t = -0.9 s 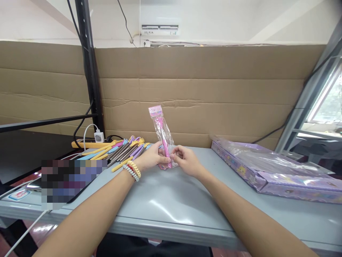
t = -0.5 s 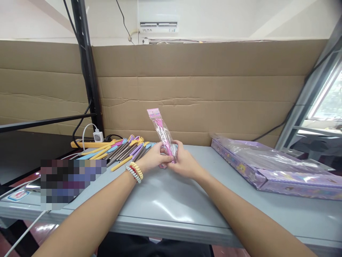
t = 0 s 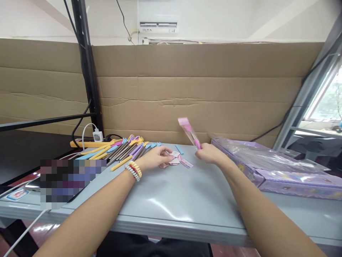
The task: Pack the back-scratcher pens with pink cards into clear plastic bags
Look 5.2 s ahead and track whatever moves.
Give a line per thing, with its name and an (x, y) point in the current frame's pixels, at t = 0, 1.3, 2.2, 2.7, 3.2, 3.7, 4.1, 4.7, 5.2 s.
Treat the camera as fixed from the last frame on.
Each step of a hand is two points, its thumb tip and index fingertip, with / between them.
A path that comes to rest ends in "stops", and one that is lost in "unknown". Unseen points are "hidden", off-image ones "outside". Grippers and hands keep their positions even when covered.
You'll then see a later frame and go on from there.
pink back-scratcher pen in clear bag: (191, 134) (202, 143) (206, 150) stops
left hand: (176, 159)/(173, 155) (167, 164)/(167, 161) (165, 166)/(159, 158) (163, 164)/(157, 159) (164, 159)/(158, 160) (162, 161)/(158, 158) (160, 160)/(157, 157) (157, 157)/(158, 158) (159, 160)/(158, 161)
right hand: (199, 155)/(199, 156) (203, 146)/(202, 147) (181, 160)/(180, 159) (181, 164)/(181, 164) (180, 164)/(179, 164) (180, 165)/(180, 165) stops

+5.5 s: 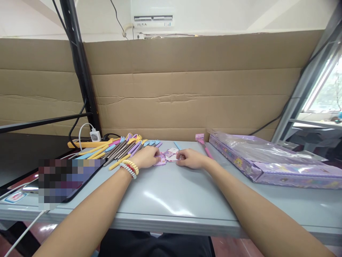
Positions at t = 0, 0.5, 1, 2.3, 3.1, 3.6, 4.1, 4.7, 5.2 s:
left hand: (159, 158)/(158, 159) (161, 152)/(161, 155) (168, 154)/(168, 159) (171, 157)/(172, 150) (171, 160)/(172, 154) (171, 161)/(171, 156) (171, 161)/(171, 155) (168, 151)/(169, 156) (167, 149)/(164, 155)
right hand: (178, 163)/(178, 162) (175, 157)/(177, 159) (170, 156)/(170, 160) (172, 159)/(170, 148) (172, 162)/(169, 154) (171, 163)/(168, 155) (171, 162)/(169, 154) (172, 155)/(172, 157) (171, 163)/(166, 151)

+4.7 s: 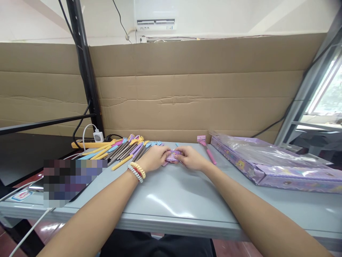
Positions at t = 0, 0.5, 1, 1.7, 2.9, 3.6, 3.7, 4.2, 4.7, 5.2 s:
yellow back-scratcher claw with metal shaft: hidden hidden hidden (131, 138) (156, 146) (158, 147) (153, 143) (135, 135) (108, 135) (108, 138)
small pink cards: (173, 156) (173, 155) (176, 150) (191, 149) (185, 154) hidden hidden hidden hidden hidden
left hand: (169, 152)/(171, 157) (168, 150)/(166, 156) (141, 143)/(141, 142) (128, 150)/(125, 147) (154, 149)/(152, 150) (154, 151)/(152, 152) (149, 146)/(147, 148) (133, 143)/(131, 144) (109, 143)/(105, 143) (107, 146)/(101, 145)
right hand: (174, 156)/(174, 159) (172, 164)/(168, 152) (174, 155)/(173, 148) (189, 152)/(193, 147) (181, 156)/(181, 150) (177, 155)/(178, 155) stops

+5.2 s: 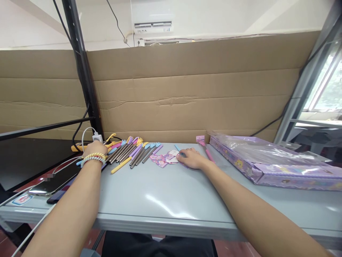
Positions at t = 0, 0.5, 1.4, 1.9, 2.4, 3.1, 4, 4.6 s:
yellow back-scratcher claw with metal shaft: (107, 141) (135, 139) (162, 142) (152, 137) (147, 137) stops
yellow pen handle: hidden (142, 143) (172, 152) (179, 151) hidden hidden hidden (177, 156)
left hand: (106, 148)/(101, 148) (139, 148)/(136, 151) (162, 148)/(159, 154) (157, 140)/(154, 145) (152, 135)/(150, 140) (157, 139)/(154, 142) stops
right hand: (176, 156)/(179, 155) (176, 156)/(179, 152) (173, 148)/(174, 149) (177, 141)/(174, 141) (172, 151)/(176, 158) (171, 152)/(175, 159) (172, 151)/(179, 158) (170, 157)/(177, 162)

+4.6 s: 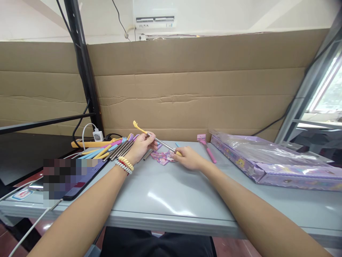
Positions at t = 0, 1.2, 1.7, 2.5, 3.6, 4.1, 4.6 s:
yellow back-scratcher claw with metal shaft: (150, 135) (151, 136) (151, 136) (151, 137) (148, 137) (149, 136) (184, 108)
left hand: (157, 135)/(154, 139) (159, 138)/(155, 140) (161, 138)/(156, 140) (161, 140)/(158, 143) (158, 138)/(158, 141) (160, 139)/(160, 142) (176, 151)/(174, 150)
right hand: (171, 155)/(178, 160) (174, 160)/(180, 162) (174, 160)/(180, 162) (173, 159)/(178, 162) (173, 153)/(178, 158) (170, 153)/(175, 159) (180, 135)/(178, 144)

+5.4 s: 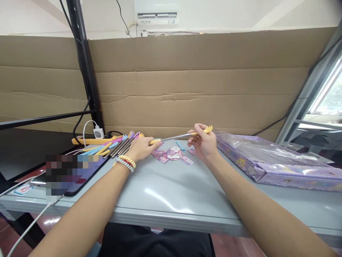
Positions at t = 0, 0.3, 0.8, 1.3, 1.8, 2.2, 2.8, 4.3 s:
yellow back-scratcher claw with metal shaft: (186, 135) (175, 141) (172, 148) (168, 152) (168, 153) (167, 153) (165, 154) (171, 146)
yellow pen handle: (154, 142) (146, 141) (145, 143) (145, 147) (154, 149) (153, 150) (154, 151) hidden
left hand: (161, 142)/(150, 150) (155, 143)/(142, 148) (146, 136)/(140, 146) (144, 140)/(139, 148) (150, 144)/(147, 148) (153, 142)/(147, 151) (150, 145)/(146, 150) (161, 150)/(158, 154)
right hand: (196, 124)/(196, 125) (182, 136)/(186, 141) (175, 151)/(185, 156) (172, 150)/(182, 162) (165, 152)/(179, 162) (169, 154)/(174, 160) (167, 156)/(175, 166) (175, 149)/(177, 141)

